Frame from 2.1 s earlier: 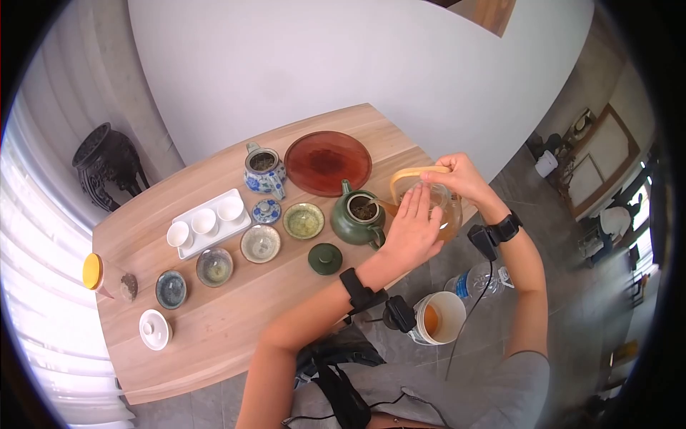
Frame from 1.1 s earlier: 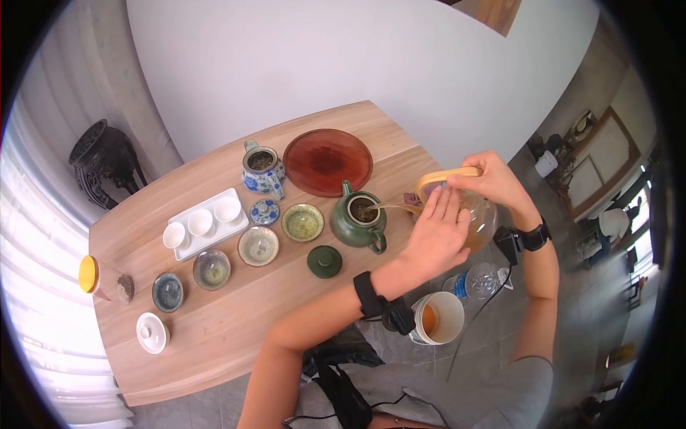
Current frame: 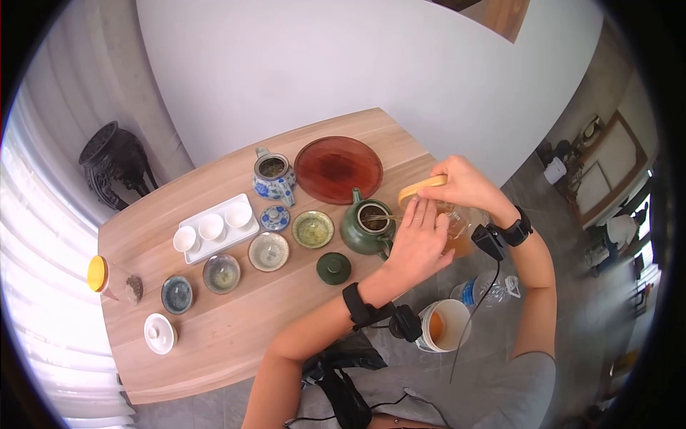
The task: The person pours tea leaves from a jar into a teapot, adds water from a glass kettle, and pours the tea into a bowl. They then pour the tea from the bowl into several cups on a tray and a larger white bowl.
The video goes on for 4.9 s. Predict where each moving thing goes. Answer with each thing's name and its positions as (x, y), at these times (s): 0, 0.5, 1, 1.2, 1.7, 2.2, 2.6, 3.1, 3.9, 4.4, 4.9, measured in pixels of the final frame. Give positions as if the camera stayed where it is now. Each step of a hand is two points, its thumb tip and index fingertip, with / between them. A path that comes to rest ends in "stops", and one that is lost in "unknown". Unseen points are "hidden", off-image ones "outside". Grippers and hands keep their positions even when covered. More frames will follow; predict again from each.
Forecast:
glass kettle with wooden handle: (453, 223) (445, 223) (445, 226) (450, 227) (445, 215) (360, 152) (325, 146) (321, 138) (336, 123) (329, 133) (321, 154)
left hand: (450, 251)/(439, 219) (443, 246)/(429, 216) (444, 248)/(430, 218) (449, 251)/(435, 221) (458, 254)/(445, 223) (403, 169)/(372, 149) (347, 155)/(318, 146) (339, 143)/(310, 137) (354, 129)/(316, 112) (343, 135)/(308, 123) (298, 153)/(299, 141)
right hand: (426, 193)/(440, 189) (416, 192)/(430, 187) (418, 195)/(430, 190) (425, 198)/(435, 195) (450, 187)/(456, 195) (364, 108)/(379, 119) (303, 119)/(316, 122) (290, 117)/(304, 115) (304, 100)/(317, 98) (293, 114)/(305, 110) (288, 125)/(302, 121)

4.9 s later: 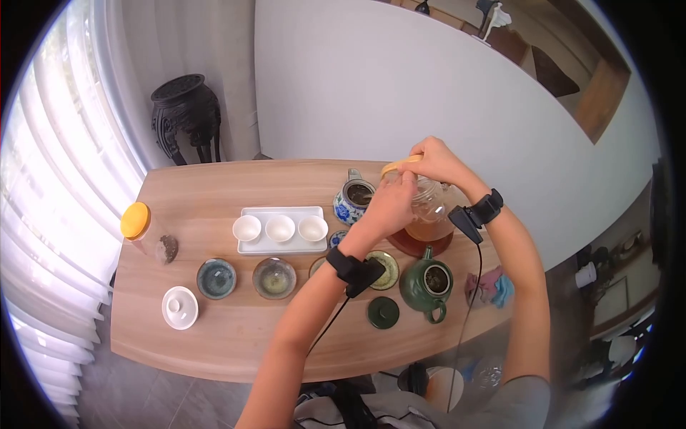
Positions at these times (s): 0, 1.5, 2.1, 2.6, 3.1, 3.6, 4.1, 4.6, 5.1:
green teapot lid: (383, 312) (383, 312) (383, 312) (383, 312) (379, 309) (380, 311) (447, 291) (439, 276) (437, 278)
left hand: (403, 198)/(409, 187) (245, 248)/(244, 243) (255, 253)/(255, 241) (258, 290)/(259, 274) (250, 294)/(246, 281) (242, 288)/(239, 270) stops
right hand: (404, 167)/(415, 167) (454, 182)/(455, 194) (501, 200)/(491, 197) (425, 306)/(431, 289) (380, 318)/(389, 304) (381, 317)/(390, 309) (440, 299)/(450, 289) (436, 276)/(448, 271) (439, 297)/(447, 290)

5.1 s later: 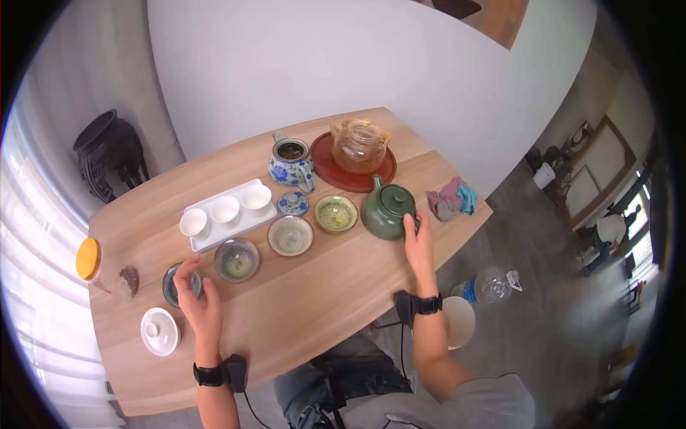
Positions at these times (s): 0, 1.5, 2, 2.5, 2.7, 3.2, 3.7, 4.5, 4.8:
green teapot: (388, 211) (273, 293) (214, 272) (215, 262) (217, 256) (218, 258) (240, 241) (287, 236) (295, 221)
green teapot lid: (397, 199) (279, 270) (211, 252) (211, 242) (211, 234) (217, 234) (246, 209) (283, 212) (291, 192)
left hand: (204, 282)/(195, 266) (294, 348)/(259, 294) (222, 301)/(182, 266) (235, 293)/(178, 255) (235, 287)/(177, 250) (237, 293)/(181, 254) (247, 278)/(216, 233) (308, 267)/(255, 227) (316, 254)/(257, 211)
right hand: (406, 216)/(412, 208) (309, 274)/(329, 297) (203, 247)/(234, 258) (188, 239)/(217, 247) (189, 232)/(215, 241) (202, 237)/(231, 251) (254, 212)/(285, 229) (273, 206)/(302, 220) (278, 185)/(311, 200)

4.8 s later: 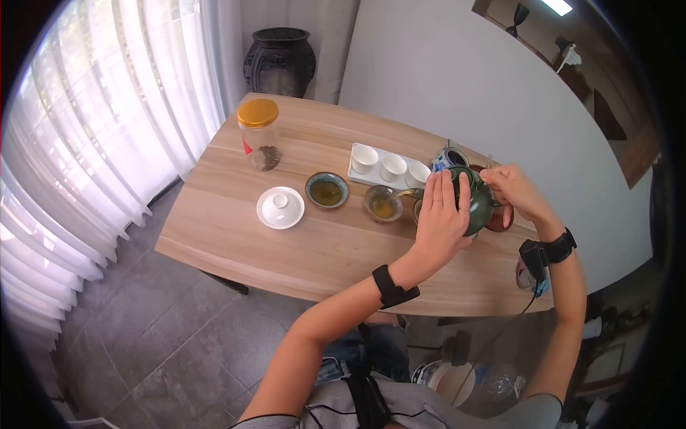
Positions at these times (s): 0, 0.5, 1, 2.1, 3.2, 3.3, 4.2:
green teapot: (464, 202) (443, 219) (473, 223) (515, 215) (507, 233) (507, 241) (525, 240)
green teapot lid: (456, 186) (441, 206) (478, 210) (508, 199) (515, 222) (514, 229) (523, 225)
left hand: (465, 230)/(463, 175) (437, 247)/(450, 198) (467, 240)/(489, 205) (509, 243)/(513, 187) (502, 250)/(531, 225) (498, 257)/(526, 228) (517, 264)/(530, 217)
right hand: (484, 170)/(496, 191) (469, 200)/(477, 221) (506, 212)/(510, 233) (531, 186)/(545, 204) (540, 237)/(540, 258) (537, 239)/(539, 259) (542, 216)/(551, 233)

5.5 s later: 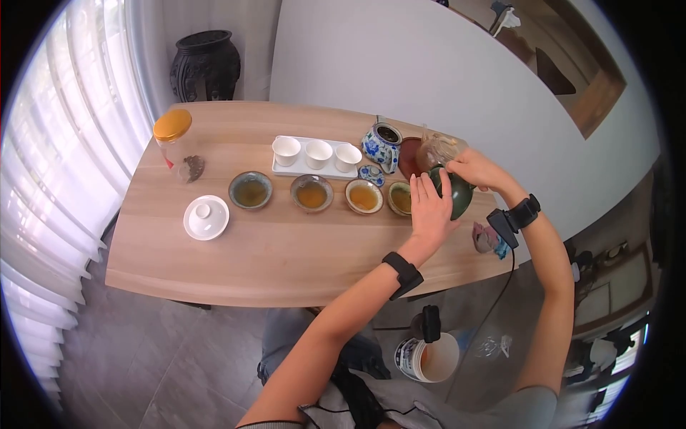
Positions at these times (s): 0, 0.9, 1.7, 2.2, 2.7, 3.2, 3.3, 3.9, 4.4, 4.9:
green teapot: (449, 193) (439, 198) (471, 226) (471, 220) (450, 195) stops
green teapot lid: (436, 180) (441, 187) (460, 226) (459, 217) stops
blue and white floral teapot lid: (371, 175) (371, 175) (371, 175) (371, 175) (371, 175) (369, 174) (369, 174) (387, 126) (388, 132) (388, 133)
left hand: (454, 218)/(440, 169) (449, 225)/(448, 176) (458, 245)/(476, 229) (440, 246)/(462, 228) (336, 240)/(335, 246) (329, 248)/(319, 257) (329, 248)/(319, 257) (327, 247)/(319, 255) (327, 246)/(318, 254) (333, 237)/(324, 246)
right hand: (449, 164)/(461, 179) (459, 174)/(471, 190) (483, 236)/(483, 252) (470, 238)/(463, 253) (430, 194)/(433, 189) (373, 173)/(378, 171) (373, 173)/(378, 168) (389, 125)/(397, 122) (387, 129)/(396, 131) (394, 142)/(390, 156)

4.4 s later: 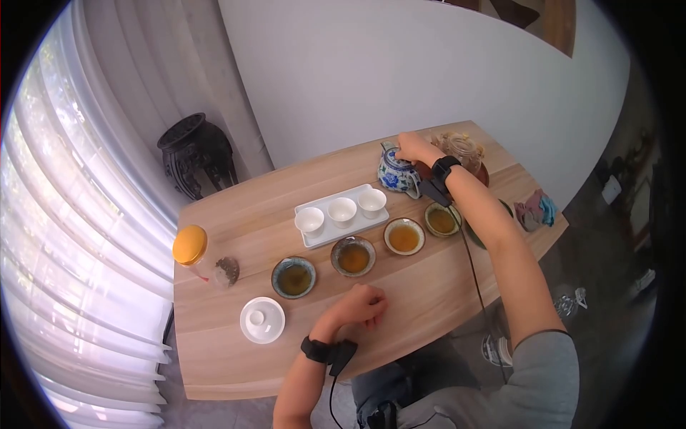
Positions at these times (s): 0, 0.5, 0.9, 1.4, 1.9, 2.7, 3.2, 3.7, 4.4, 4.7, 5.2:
blue and white floral teapot: (398, 173) (399, 171) (398, 171) (398, 172) (398, 171) (420, 156) (457, 255) (450, 298) (424, 298) (423, 295) (418, 292)
blue and white floral teapot lid: (398, 157) (398, 158) (398, 158) (398, 158) (398, 158) (423, 142) (469, 242) (457, 288) (425, 286) (422, 285) (416, 284)
white porcelain lid: (260, 320) (260, 320) (260, 320) (261, 316) (222, 320) (227, 326) stops
white porcelain bowl: (264, 323) (264, 323) (264, 323) (264, 323) (264, 323) (270, 321) (369, 301) stops
left hand: (387, 303)/(381, 312) (389, 294)/(384, 304) (296, 287)/(289, 281) (270, 316)/(252, 310) (221, 316)/(209, 318) (290, 339)/(259, 298) (383, 321)/(360, 276) (439, 337)/(422, 284) (442, 326)/(446, 291) (440, 325)/(441, 289) (435, 326)/(434, 289)
right hand: (396, 155)/(406, 153) (409, 166)/(410, 181) (408, 163)/(410, 177) (408, 164)/(413, 179) (408, 161)/(413, 178) (440, 148)/(451, 170) (493, 247)/(501, 271) (481, 289)/(489, 309) (461, 283)/(471, 302) (460, 279)/(477, 294) (451, 274)/(471, 289)

